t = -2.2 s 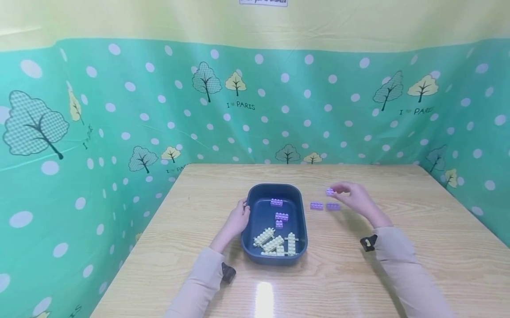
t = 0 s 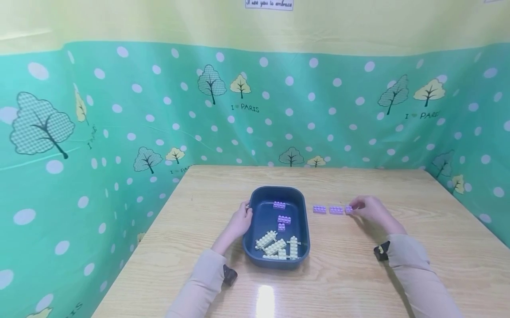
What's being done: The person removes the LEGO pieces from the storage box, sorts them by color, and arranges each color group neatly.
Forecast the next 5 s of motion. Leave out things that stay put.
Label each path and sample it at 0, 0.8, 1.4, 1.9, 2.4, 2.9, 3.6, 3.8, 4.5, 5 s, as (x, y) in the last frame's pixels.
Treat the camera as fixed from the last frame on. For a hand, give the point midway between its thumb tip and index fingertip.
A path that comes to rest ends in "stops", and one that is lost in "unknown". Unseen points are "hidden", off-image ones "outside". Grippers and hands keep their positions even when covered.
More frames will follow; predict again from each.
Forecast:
right hand: (348, 211) (349, 214) (352, 203) (332, 194) (311, 195) (296, 200) (281, 211) (280, 214) (279, 221) (277, 221)

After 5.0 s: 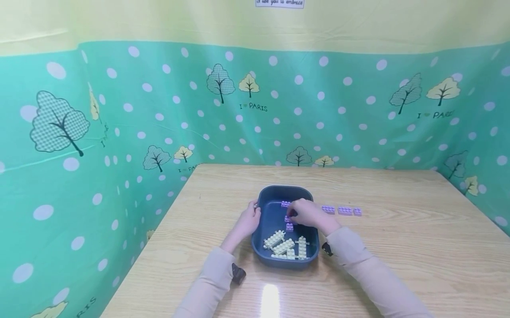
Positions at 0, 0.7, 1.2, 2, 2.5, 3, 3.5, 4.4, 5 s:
long purple LEGO brick: (290, 219) (286, 218) (285, 219) (283, 217) (280, 214) (278, 213) (288, 203) (323, 196) (338, 196)
right hand: (285, 221) (284, 219) (283, 219) (283, 219) (280, 217) (279, 214) (288, 204) (324, 197) (341, 198)

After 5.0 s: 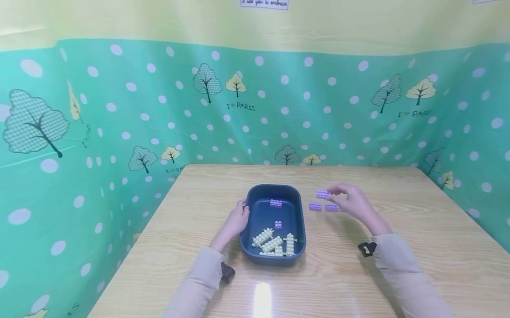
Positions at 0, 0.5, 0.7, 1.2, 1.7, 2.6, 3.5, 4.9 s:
long purple LEGO brick: (324, 193) (331, 195) (335, 195) (342, 199) (349, 202) (355, 206) stops
right hand: (327, 195) (335, 196) (338, 197) (346, 199) (354, 202) (358, 207) (359, 211) (343, 189)

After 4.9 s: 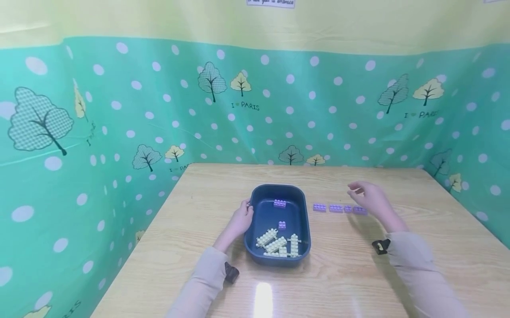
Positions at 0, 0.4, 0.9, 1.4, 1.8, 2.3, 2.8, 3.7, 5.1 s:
right hand: (349, 190) (334, 186) (312, 187) (296, 191) (286, 198) (277, 200) (275, 202) (276, 205) (275, 211)

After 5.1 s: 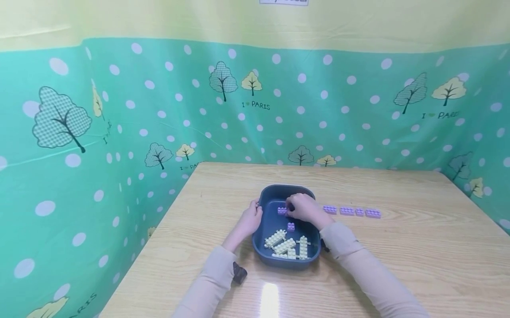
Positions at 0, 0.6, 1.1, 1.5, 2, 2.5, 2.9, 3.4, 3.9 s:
long purple LEGO brick: (284, 211) (279, 207) (279, 202) (281, 203) (298, 196) (317, 191) (333, 191) (347, 192) (361, 194)
right hand: (284, 212) (279, 207) (279, 200) (281, 201) (298, 197) (320, 192) (335, 191) (350, 191) (365, 194)

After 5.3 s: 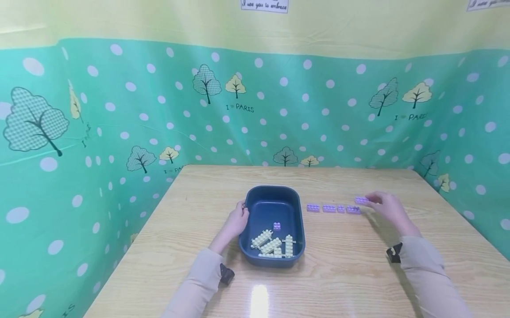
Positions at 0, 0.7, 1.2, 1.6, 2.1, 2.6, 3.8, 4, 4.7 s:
long purple LEGO brick: (362, 201) (368, 207) (369, 209) stops
right hand: (366, 200) (372, 208) (374, 210) (373, 212) (373, 215) (372, 212) (328, 192) (317, 191) (287, 199)

